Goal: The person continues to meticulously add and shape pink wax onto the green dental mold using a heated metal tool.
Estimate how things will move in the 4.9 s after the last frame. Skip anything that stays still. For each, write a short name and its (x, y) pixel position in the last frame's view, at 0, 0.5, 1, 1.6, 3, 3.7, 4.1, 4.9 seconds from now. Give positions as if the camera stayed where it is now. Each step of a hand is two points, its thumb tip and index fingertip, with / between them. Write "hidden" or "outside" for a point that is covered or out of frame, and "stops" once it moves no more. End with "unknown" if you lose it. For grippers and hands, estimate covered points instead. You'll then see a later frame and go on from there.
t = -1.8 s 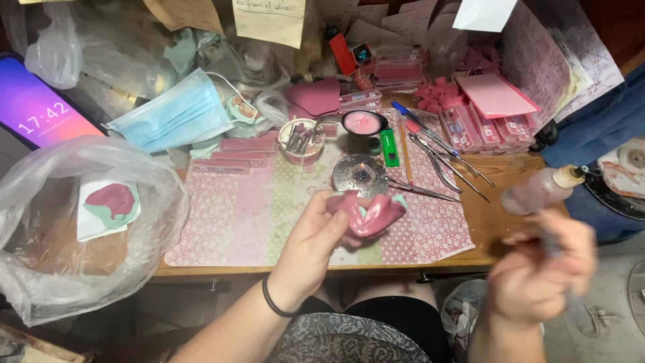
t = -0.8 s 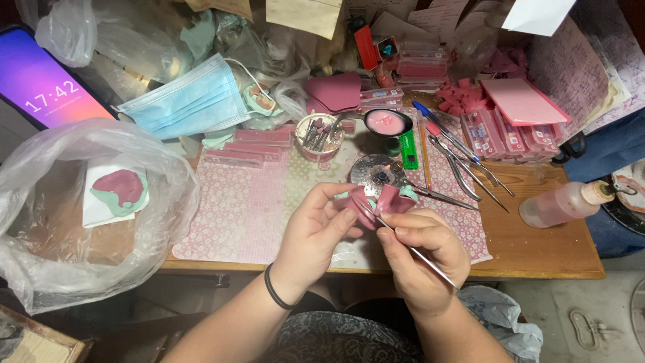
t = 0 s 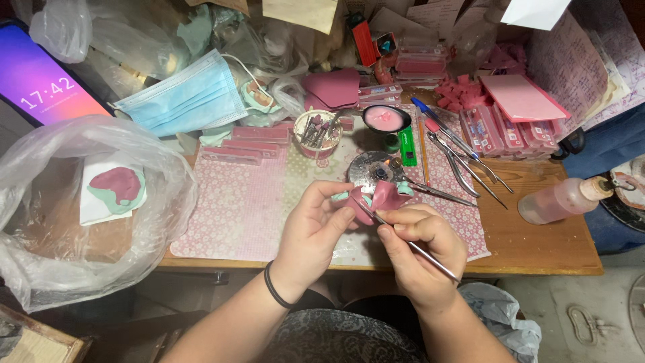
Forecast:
green dental mold with pink wax: (371, 202) (371, 199) (372, 201) (375, 205) (372, 252) (369, 252) (386, 240) (404, 238)
metal scalpel: (411, 245) (412, 249) (418, 253) (431, 256) (440, 238) (489, 227) (462, 279) (443, 249)
pink wax offcut: hidden hidden hidden hidden (400, 226) (471, 212) (479, 212) (479, 212)
left hand: (352, 211)/(350, 193) (352, 210)/(348, 192) (353, 211)/(352, 193) (356, 212)/(357, 193) (371, 219)/(380, 210) (371, 230)/(373, 224) (367, 236)/(370, 209) (386, 231)/(387, 217)
right hand: (383, 229)/(402, 240) (382, 232)/(402, 245) (390, 241)/(408, 253) (403, 247)/(418, 256) (390, 238)/(420, 238) (471, 209)/(484, 227) (412, 294)/(455, 258) (422, 223)/(448, 236)

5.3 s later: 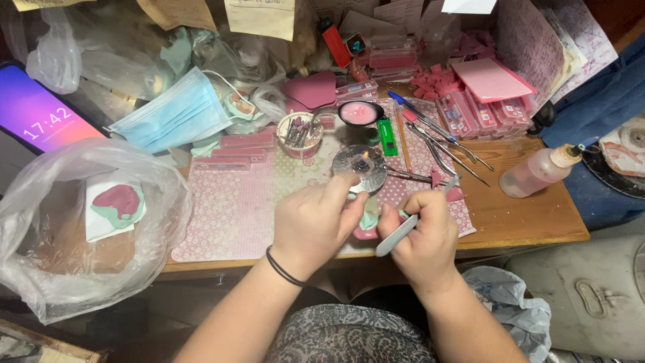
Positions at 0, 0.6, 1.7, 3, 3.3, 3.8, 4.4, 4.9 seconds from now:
green dental mold with pink wax: (371, 219) (392, 224) (369, 225) (358, 206) (338, 200) (349, 191) (352, 195) (339, 187)
metal scalpel: (408, 226) (424, 216) (424, 246) (532, 260) (554, 198) (451, 228) (422, 227) (466, 224)
plastic alcohol torch bottle: (537, 171) (537, 171) (537, 171) (537, 171) (541, 173) (423, 212) (389, 215) (437, 206)
left hand: (359, 196)/(353, 181) (393, 248)/(383, 229) (368, 222)/(354, 188) (381, 221)/(356, 195) (357, 215)/(333, 191) (358, 204)/(336, 179) (352, 205)/(338, 180) (359, 206)/(331, 176)
right hand: (389, 206)/(412, 217) (400, 201)/(420, 206) (380, 241)/(415, 239) (555, 223)/(547, 222) (520, 178)/(576, 162) (400, 234)/(436, 188) (366, 232)/(396, 194) (413, 217)/(451, 187)

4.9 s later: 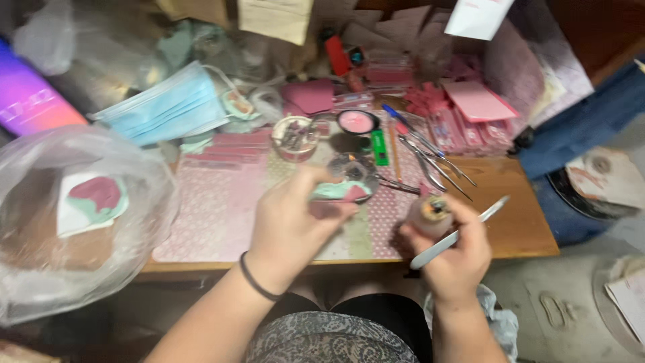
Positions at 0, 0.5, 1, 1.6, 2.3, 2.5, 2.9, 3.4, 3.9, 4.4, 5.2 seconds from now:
green dental mold with pink wax: (339, 193) (310, 189) (318, 195) (333, 204) (337, 207) (338, 206) (332, 201) (325, 198) (319, 195) (327, 207) (335, 234)
metal scalpel: (456, 236) (533, 216) (431, 235) (382, 241) (392, 243) (394, 246) (390, 252) (390, 256) (391, 255) (415, 240) (411, 246)
plastic alcohol torch bottle: (428, 217) (522, 191) (517, 189) stops
left hand: (357, 212)/(332, 182) (338, 204)/(308, 172) (337, 207)/(314, 184) (336, 209)/(325, 191) (334, 214)/(327, 195) (331, 217)/(328, 194) (339, 210)/(323, 192) (346, 210)/(322, 187) (349, 208)/(321, 181) (342, 215)/(325, 195) (338, 218)/(336, 220)
right hand: (405, 227)/(443, 199) (504, 189)/(545, 176) (399, 217)/(401, 195) (354, 223)/(364, 226) (356, 219)/(369, 229) (359, 221)/(370, 230) (358, 224)/(370, 236) (363, 233)/(377, 246) (368, 236)/(382, 243) (388, 230)/(406, 231) (374, 239)/(392, 242)

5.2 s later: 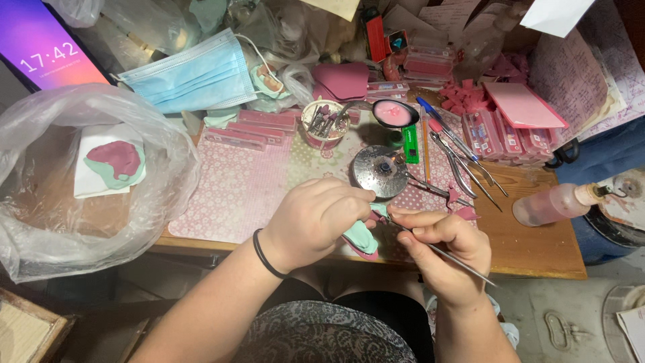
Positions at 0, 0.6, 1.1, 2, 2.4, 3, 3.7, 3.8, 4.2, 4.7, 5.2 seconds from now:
green dental mold with pink wax: (363, 231) (362, 225) (352, 198) (397, 239) (380, 218) (377, 213) (373, 213) (372, 215) (373, 227) stops
metal scalpel: (441, 252) (436, 258) (495, 272) (475, 265) (586, 257) (454, 271) (456, 277) (467, 277) (565, 247) (527, 277) (440, 258)
plastic alcohol torch bottle: (554, 204) (554, 204) (554, 204) (554, 204) (554, 204) (424, 233) (425, 236) (438, 236) (557, 207) stops
left hand: (368, 214)/(365, 215) (379, 226)/(365, 209) (371, 209)/(348, 184) (404, 277)/(418, 199) (390, 259)/(389, 193) (386, 254)/(384, 189) (381, 256)/(379, 194) (380, 255)/(377, 190) (386, 246)/(394, 209) (386, 221)/(386, 216) (386, 224)/(397, 211)
right hand: (402, 240)/(421, 246) (400, 238)/(418, 248) (488, 239)/(475, 232) (423, 235)/(454, 236) (563, 220)/(607, 244) (409, 253)/(455, 254) (413, 249)/(458, 265) (423, 250)/(471, 264) (538, 212)/(581, 230) (523, 245)/(514, 225) (407, 235)/(424, 242)

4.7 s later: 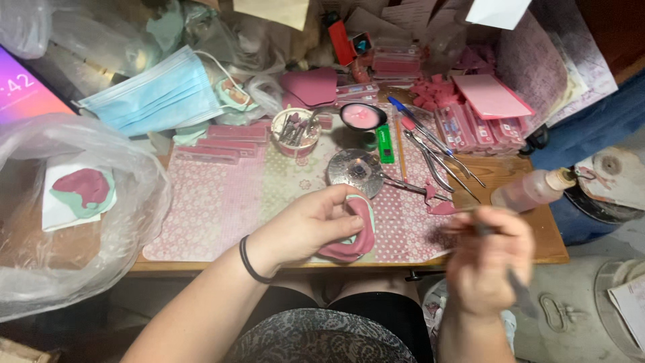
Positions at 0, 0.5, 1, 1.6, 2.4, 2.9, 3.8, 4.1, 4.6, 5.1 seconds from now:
green dental mold with pink wax: (351, 230) (351, 233) (350, 235) (349, 235) (351, 231) (350, 234) (355, 224) (366, 225) (350, 208) (348, 208)
metal scalpel: (504, 267) (418, 257) (416, 256) (414, 257) (440, 252) (388, 244) (622, 309) (562, 251) (457, 274) (425, 274)
plastic alcohol torch bottle: (530, 190) (530, 190) (530, 190) (530, 190) (530, 190) (530, 190) (530, 190) (530, 190) (436, 234) (398, 237)
left hand: (362, 224)/(363, 218) (364, 227)/(374, 213) (363, 226)/(373, 215) (360, 225)/(370, 211) (361, 222)/(371, 209) (361, 223)/(369, 206) (356, 239)/(365, 200) (374, 253)/(375, 222) (361, 216)/(356, 187) (352, 203)/(351, 180)
right hand: (497, 236)/(488, 216) (384, 237)/(401, 241) (377, 239)/(395, 241) (383, 240)/(402, 247) (416, 223)/(411, 209) (364, 206)/(377, 230) (610, 270)/(630, 287) (531, 220)/(582, 229) (419, 254)/(464, 251) (383, 255)/(430, 256)

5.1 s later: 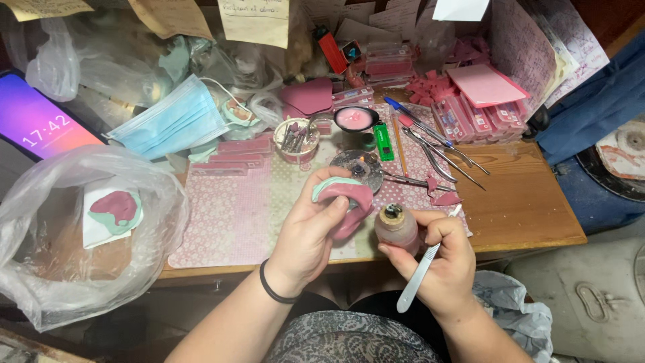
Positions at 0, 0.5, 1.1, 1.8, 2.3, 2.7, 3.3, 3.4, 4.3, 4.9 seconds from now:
green dental mold with pink wax: (344, 204) (342, 204) (351, 219) (344, 209) (336, 207) (337, 209) (335, 209) (333, 209) (328, 209) (333, 216)
metal scalpel: (426, 262) (427, 270) (543, 213) (439, 247) (409, 256) (407, 253) (411, 250) (409, 252) (394, 259) (408, 251)
plastic alcohol torch bottle: (396, 228) (399, 232) (537, 176) (524, 174) stops
left hand: (346, 199)/(346, 178) (344, 201)/(343, 178) (368, 224)/(352, 194) (360, 221)/(342, 192) (353, 218)/(338, 193) (355, 220)/(339, 194) (350, 216)/(336, 193) (346, 214)/(333, 191) (340, 210)/(324, 189) (345, 212)/(327, 191)
right hand: (385, 247)/(430, 244) (389, 249)/(432, 252) (518, 186)/(560, 192) (400, 228)/(404, 210) (368, 232)/(386, 234) (364, 228)/(380, 231) (374, 231)/(391, 235) (374, 233)/(390, 236) (369, 236)/(382, 242) (384, 234)/(397, 237)

